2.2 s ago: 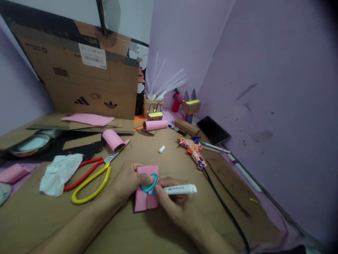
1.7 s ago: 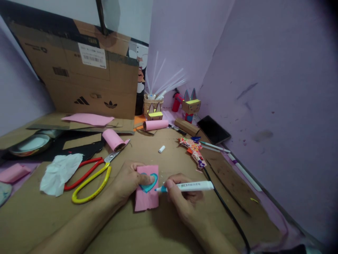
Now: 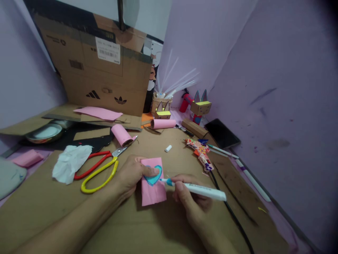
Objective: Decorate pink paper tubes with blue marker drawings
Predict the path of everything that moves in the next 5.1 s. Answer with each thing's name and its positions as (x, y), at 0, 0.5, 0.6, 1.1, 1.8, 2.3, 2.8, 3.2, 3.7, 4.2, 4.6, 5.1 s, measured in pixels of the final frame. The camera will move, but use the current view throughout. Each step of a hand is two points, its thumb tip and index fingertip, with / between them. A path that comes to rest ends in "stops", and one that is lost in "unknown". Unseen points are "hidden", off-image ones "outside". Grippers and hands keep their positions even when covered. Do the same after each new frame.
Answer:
flattened pink paper tube: (153, 182) (152, 183) (152, 183) (153, 184) (153, 184) (152, 184) (154, 181) (158, 162) (158, 157) (157, 164) (159, 164) (158, 171)
white marker with blue tip: (194, 189) (187, 195) (185, 195) (185, 193) (188, 188) (192, 176) (183, 169) (189, 153) (191, 156) (197, 159) (190, 158) (178, 159)
blue heart cutout: (154, 176) (155, 177) (155, 177) (155, 178) (155, 178) (154, 179) (155, 172) (161, 159) (162, 195) stops
left hand: (163, 172)/(158, 171) (164, 175)/(157, 173) (164, 175)/(156, 173) (163, 176)/(156, 175) (164, 176)/(158, 175) (162, 177)/(158, 175) (165, 173)/(165, 167) (166, 171)/(164, 163) (165, 162)/(162, 159) (163, 168)/(163, 161) (166, 170)/(166, 164) (169, 175)/(169, 165)
right hand: (179, 182)/(173, 184) (167, 190)/(164, 197) (166, 190)/(163, 196) (166, 186)/(163, 195) (170, 181)/(167, 191) (179, 170)/(179, 163) (166, 169)/(171, 159) (173, 152)/(180, 145) (179, 150)/(181, 147) (182, 150)/(179, 154) (177, 155)/(178, 145) (166, 163)/(169, 145)

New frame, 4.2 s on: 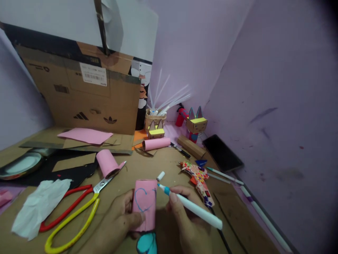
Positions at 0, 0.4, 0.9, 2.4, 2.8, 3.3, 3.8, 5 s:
flattened pink paper tube: (145, 205) (146, 207) (142, 223) (141, 224) (141, 225) (140, 227) stops
white marker with blue tip: (191, 206) (183, 202) (168, 203) (180, 245) (179, 243) (181, 244) (182, 241) (186, 231)
left hand: (150, 216)/(153, 198) (153, 219)/(156, 203) (154, 234)/(158, 209) (153, 223)/(148, 224) (154, 226)/(149, 225) (155, 224)/(149, 227) (156, 226)/(152, 228) (155, 228)/(150, 226)
right hand: (172, 193)/(170, 194) (168, 196)/(169, 180) (154, 209)/(158, 183) (158, 228)/(157, 234) (158, 227)/(156, 232) (158, 228)/(156, 233) (161, 224)/(158, 228) (166, 215)/(164, 224)

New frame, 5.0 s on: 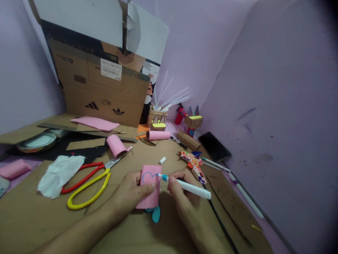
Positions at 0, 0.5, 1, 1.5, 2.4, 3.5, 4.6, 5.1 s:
flattened pink paper tube: (149, 187) (149, 187) (152, 193) (158, 188) (149, 171) (136, 157) (140, 161) (143, 165)
white marker with blue tip: (185, 186) (194, 183) (178, 178) (182, 174) (178, 174) (159, 196) (235, 161) (181, 167)
blue heart cutout: (155, 214) (155, 214) (155, 214) (155, 214) (155, 214) (152, 212) hidden (246, 190)
left hand: (162, 185)/(157, 188) (161, 185)/(156, 187) (167, 191)/(166, 186) (164, 198)/(163, 191) (152, 177)/(153, 174) (140, 163)/(139, 163) (143, 167)/(142, 165) (146, 169)/(145, 172)
right hand: (170, 176)/(168, 184) (180, 172)/(178, 180) (162, 181)/(165, 167) (169, 177)/(172, 165) (166, 174)/(169, 163) (156, 223)/(147, 203) (219, 165)/(223, 163) (167, 165)/(178, 167)

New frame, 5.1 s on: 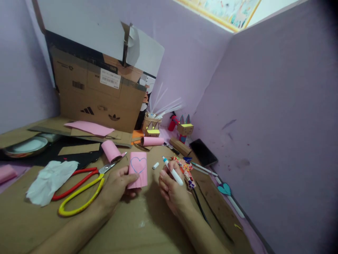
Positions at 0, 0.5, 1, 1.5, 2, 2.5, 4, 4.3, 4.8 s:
flattened pink paper tube: (138, 170) (141, 179) (142, 173) (142, 173) (142, 173) (141, 179) (144, 190) stops
white marker with blue tip: (173, 171) (171, 171) (167, 181) (166, 187) (181, 172) hidden (177, 184) (170, 187) (169, 191)
left hand: (141, 174)/(140, 177) (139, 172)/(136, 162) (143, 184)/(144, 198) (139, 180)/(137, 194) (126, 162)/(122, 174) (141, 173)/(135, 178) (157, 193)/(154, 190) (159, 189)/(156, 193) (160, 190)/(158, 192)
right hand: (160, 170)/(170, 172) (162, 171)/(171, 170) (150, 179)/(161, 179) (148, 179)/(160, 186) (171, 165)/(177, 171) unknown

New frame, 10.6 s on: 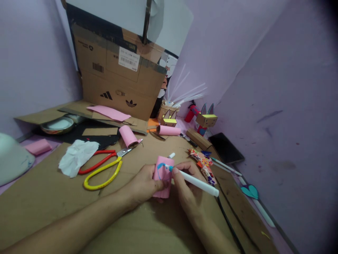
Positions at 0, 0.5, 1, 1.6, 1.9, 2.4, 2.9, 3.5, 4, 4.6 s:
right hand: (175, 169)/(173, 173) (173, 171)/(172, 175) (169, 172)/(169, 176) (170, 172)/(169, 176) (174, 169)/(173, 173) (170, 172)/(170, 177) (175, 168)/(175, 172) (169, 173)/(168, 177) (169, 173)/(168, 178) (174, 169)/(173, 173)

